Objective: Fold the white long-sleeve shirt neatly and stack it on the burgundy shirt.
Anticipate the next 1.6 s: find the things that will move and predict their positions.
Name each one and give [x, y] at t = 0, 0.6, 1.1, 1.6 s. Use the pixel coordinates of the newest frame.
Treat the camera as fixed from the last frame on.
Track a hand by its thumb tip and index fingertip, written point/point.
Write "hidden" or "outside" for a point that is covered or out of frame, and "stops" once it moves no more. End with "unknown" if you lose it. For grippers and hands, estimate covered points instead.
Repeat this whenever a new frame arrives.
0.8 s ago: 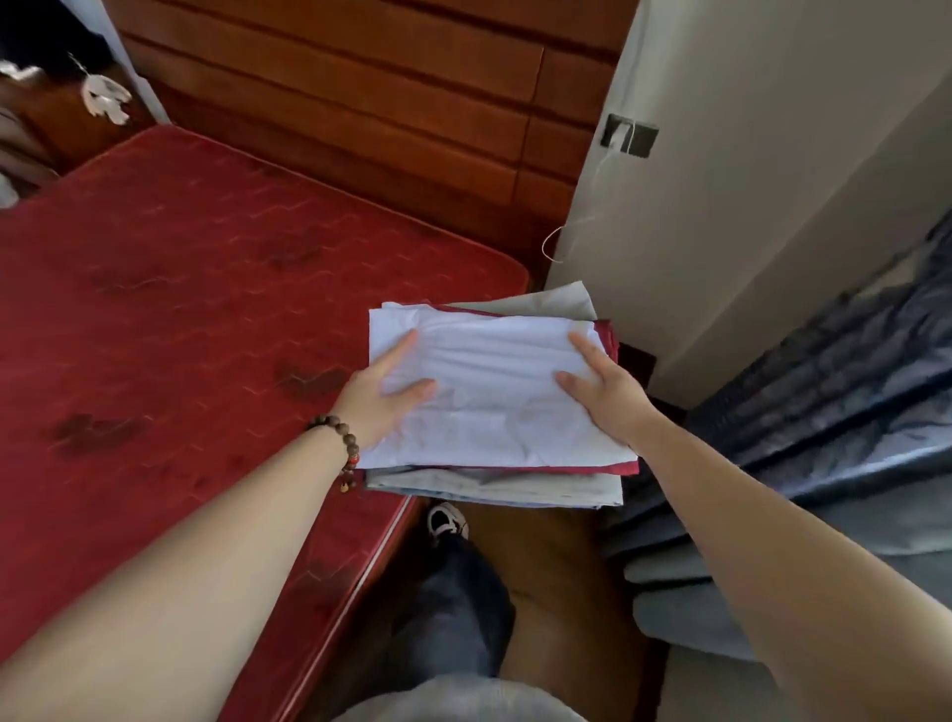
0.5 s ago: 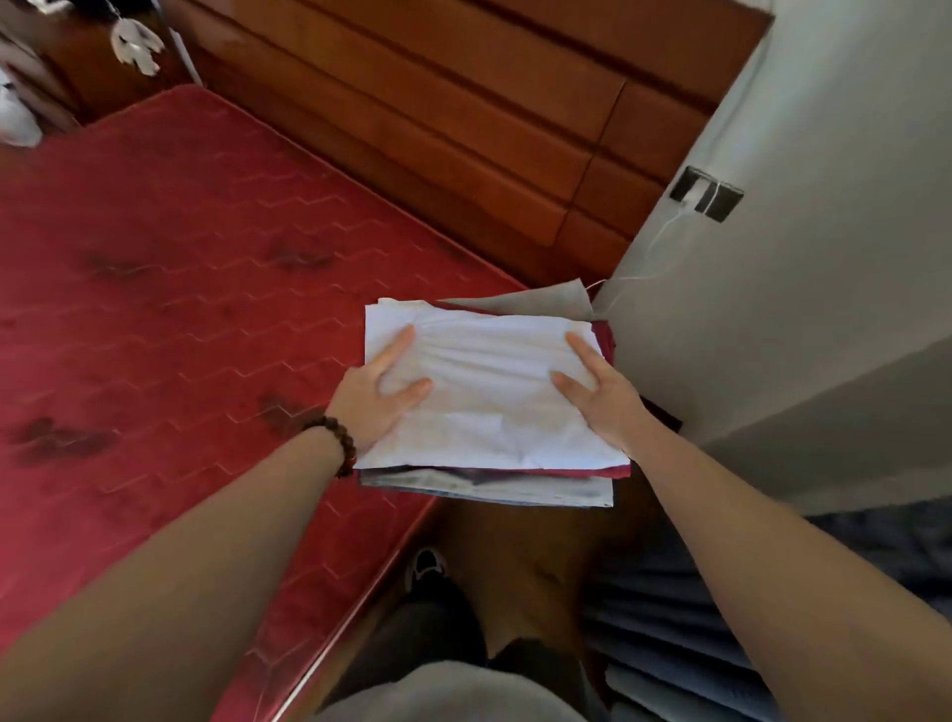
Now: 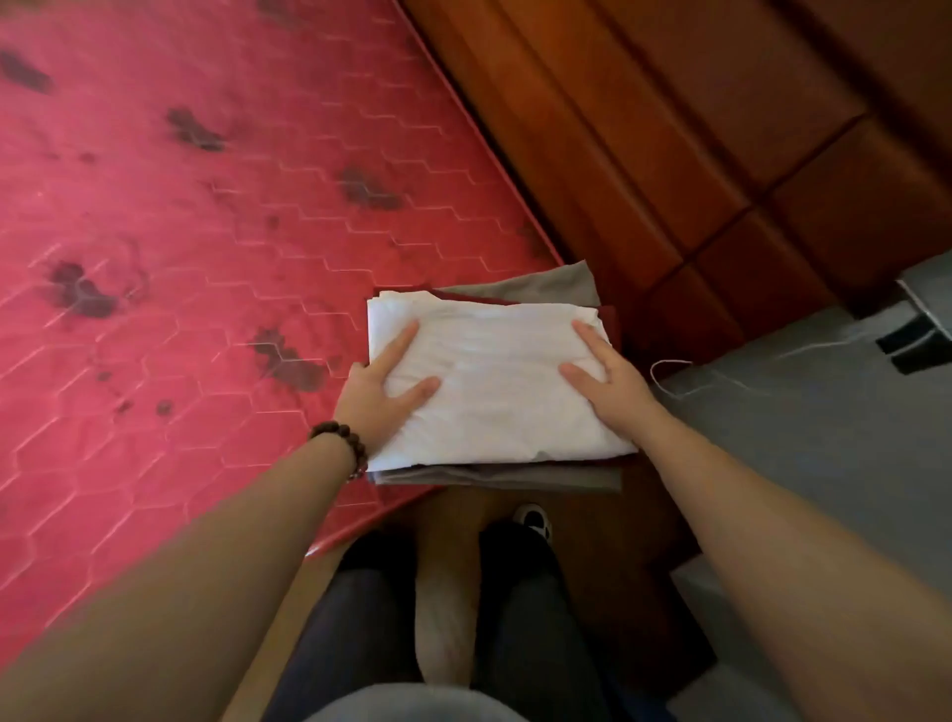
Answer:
stack of folded shirts (white, burgundy, gray): [495, 383] [552, 352] [554, 347] [557, 338]
left hand: [438, 372]/[414, 317] [530, 360]/[491, 335] [538, 356]/[505, 327] [542, 356]/[516, 327]
right hand: [563, 361]/[574, 322] [586, 320]/[583, 287] [587, 320]/[584, 291] [536, 346]/[524, 321]

